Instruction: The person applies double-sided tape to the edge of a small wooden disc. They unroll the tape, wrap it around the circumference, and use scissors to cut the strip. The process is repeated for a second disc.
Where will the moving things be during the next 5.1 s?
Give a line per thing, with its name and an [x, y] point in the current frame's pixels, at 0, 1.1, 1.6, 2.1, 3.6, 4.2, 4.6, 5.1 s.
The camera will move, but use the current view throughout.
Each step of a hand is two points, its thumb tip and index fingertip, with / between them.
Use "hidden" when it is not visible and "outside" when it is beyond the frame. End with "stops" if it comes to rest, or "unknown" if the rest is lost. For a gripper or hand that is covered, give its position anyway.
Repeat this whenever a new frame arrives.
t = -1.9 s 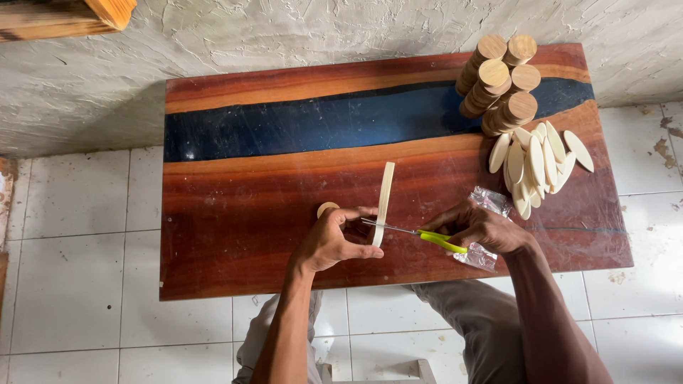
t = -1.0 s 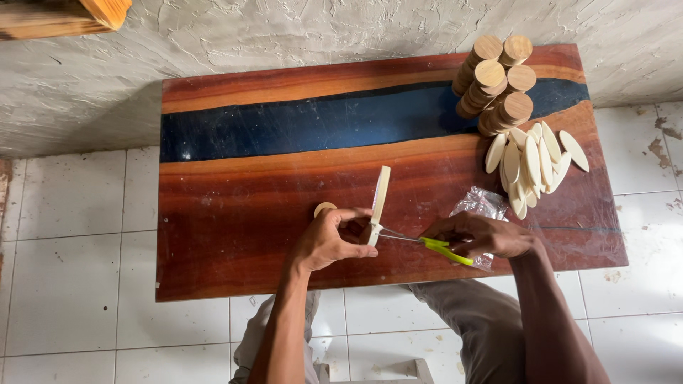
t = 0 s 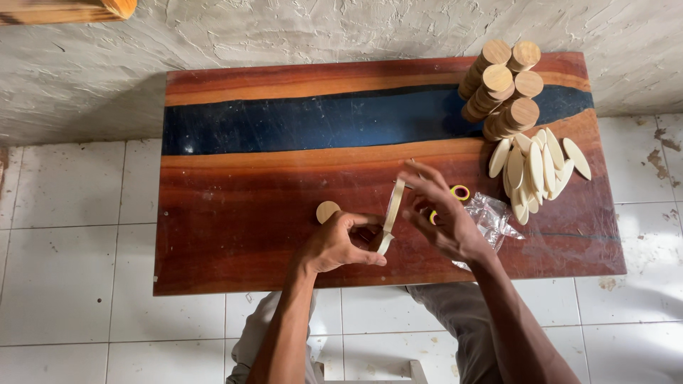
roll of double-sided tape: [394, 206] [417, 185] stops
small wooden disc: [382, 244] [378, 204] [380, 209] [379, 213] [362, 187] stops
small wooden disc: [497, 78] [497, 78] [497, 78] [497, 78] [497, 78] [505, 69] [404, 169] [356, 171]
left hand: [387, 265]/[393, 228] [378, 214]/[376, 188] [385, 205]/[387, 202] [380, 205]/[379, 194] [359, 192]/[348, 178] [371, 184]/[370, 180] [395, 166]/[394, 163] [361, 173]/[356, 163]
right hand: [405, 212]/[399, 175] [387, 203]/[386, 185] [389, 201]/[390, 196] [381, 211]/[383, 179] [493, 118]/[518, 105] [492, 81]/[509, 71] [393, 189]/[413, 157] [427, 180]/[439, 157]

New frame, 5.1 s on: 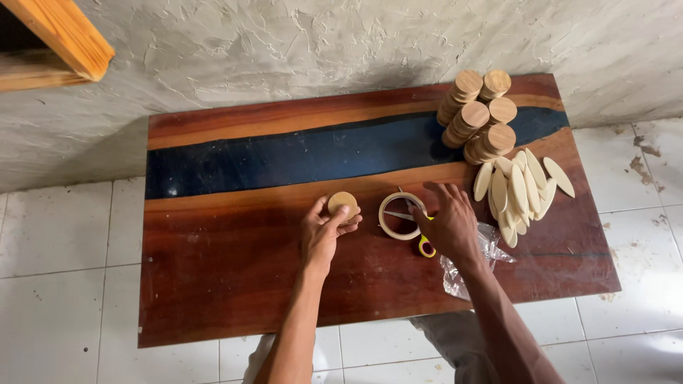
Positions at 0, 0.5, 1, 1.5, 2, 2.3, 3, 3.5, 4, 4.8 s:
roll of double-sided tape: [402, 215] [402, 210] [385, 206] [383, 210] [381, 195] [379, 195] [389, 206] [396, 205] stops
small wooden disc: [343, 205] [344, 202] [347, 198] [332, 199] [338, 201] [339, 201] [341, 202] [340, 200] [357, 203] [360, 205]
left hand: [347, 208]/[343, 196] [343, 201]/[342, 195] [348, 207]/[342, 181] [342, 209]/[336, 193] [361, 200]/[357, 191] [352, 198]/[353, 197] [356, 207]/[360, 201] [348, 202]/[350, 191] [360, 207]/[364, 196] [364, 207]/[370, 199]
right hand: [414, 211]/[425, 187] [395, 236]/[396, 228] [390, 201]/[384, 209] [380, 222]/[380, 216] [375, 215]/[373, 205] [370, 215]/[370, 210] [370, 205]/[368, 204] [386, 207]/[380, 204] [377, 212]/[374, 214] [377, 210]/[376, 213]

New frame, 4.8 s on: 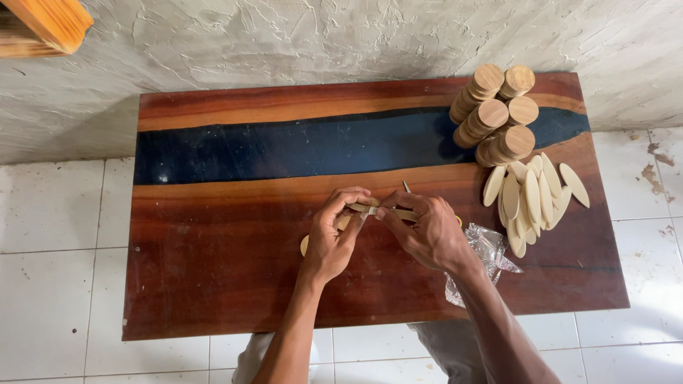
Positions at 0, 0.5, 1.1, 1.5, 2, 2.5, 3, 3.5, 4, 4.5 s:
left hand: [365, 210]/[372, 201] [365, 211]/[372, 200] [367, 211]/[372, 200] [367, 211]/[371, 200] [367, 211]/[371, 199] [368, 215]/[371, 201] [370, 213]/[372, 203] [367, 213]/[366, 205] [358, 209]/[356, 201] [357, 211]/[356, 204]

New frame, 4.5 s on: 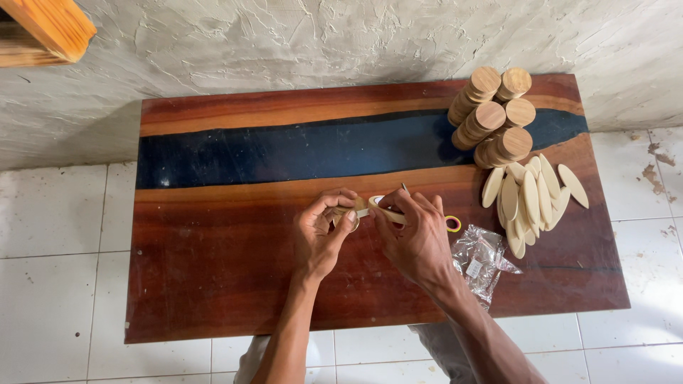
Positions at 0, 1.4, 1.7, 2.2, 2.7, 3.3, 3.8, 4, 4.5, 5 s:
roll of double-sided tape: [393, 213] [392, 214] [392, 216] [395, 225] [395, 214] [392, 229] [392, 227] [387, 223] [390, 202] [392, 197]
small wooden disc: [351, 206] [353, 207] [352, 207] [355, 208] [352, 206] [356, 215] [359, 208] [350, 200] [341, 197] [343, 199]
left hand: [357, 213]/[355, 205] [358, 215]/[357, 209] [356, 216]/[357, 210] [361, 219]/[348, 197] [372, 222]/[350, 183] [372, 239]/[342, 178] [376, 235]/[360, 188] [364, 222]/[349, 183] [354, 214]/[335, 179] [355, 217]/[340, 182]
right hand: [372, 211]/[381, 210] [372, 213]/[379, 213] [370, 216]/[378, 209] [366, 220]/[379, 230] [368, 215]/[365, 206] [363, 236]/[376, 231] [361, 230]/[375, 224] [366, 224]/[372, 209] [368, 218]/[381, 227] [370, 212]/[382, 218]

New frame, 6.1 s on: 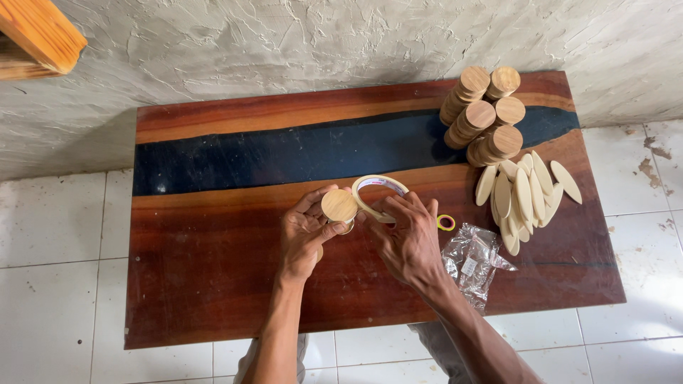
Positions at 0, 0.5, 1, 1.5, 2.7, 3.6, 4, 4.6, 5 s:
roll of double-sided tape: [381, 198] [379, 199] [375, 206] [377, 223] [382, 205] [383, 202] [381, 202] [379, 205] [371, 218]
left hand: [347, 227]/[334, 188] [348, 229]/[336, 189] [340, 224]/[333, 185] [342, 218]/[342, 188] [344, 214]/[326, 183] [346, 219]/[332, 185] [344, 220]/[331, 187] [340, 219]/[332, 186] [337, 219]/[337, 191]
right hand: [360, 213]/[372, 222] [358, 216]/[370, 221] [351, 219]/[361, 198] [352, 222]/[349, 207] [358, 217]/[370, 226] [361, 213]/[369, 223] [359, 213]/[368, 224] [357, 215]/[368, 223] [354, 222]/[350, 195]

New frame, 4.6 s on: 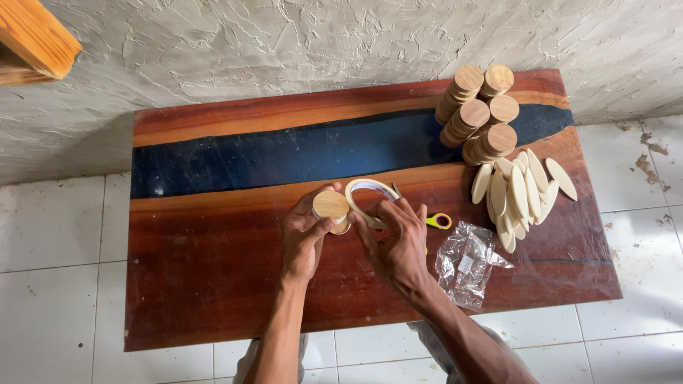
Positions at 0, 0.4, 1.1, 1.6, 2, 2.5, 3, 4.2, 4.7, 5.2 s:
roll of double-sided tape: [374, 204] [366, 218] [371, 219] [375, 218] [375, 216] [385, 205] [385, 205] [376, 211] [376, 214] [367, 224]
left hand: [335, 218]/[327, 186] [333, 218]/[333, 191] [337, 211]/[332, 188] [352, 219]/[337, 188] [341, 214]/[323, 183] [344, 220]/[325, 186] [344, 224]/[328, 188] [336, 220]/[339, 187] [331, 202]/[331, 187] [336, 211]/[318, 184]
right hand: [352, 215]/[364, 222] [349, 221]/[345, 195] [351, 224]/[348, 200] [353, 221]/[348, 205] [352, 227]/[363, 232] [360, 218]/[369, 221] [361, 218]/[371, 222] [349, 220]/[340, 196] [353, 220]/[347, 200] [349, 226]/[357, 224]

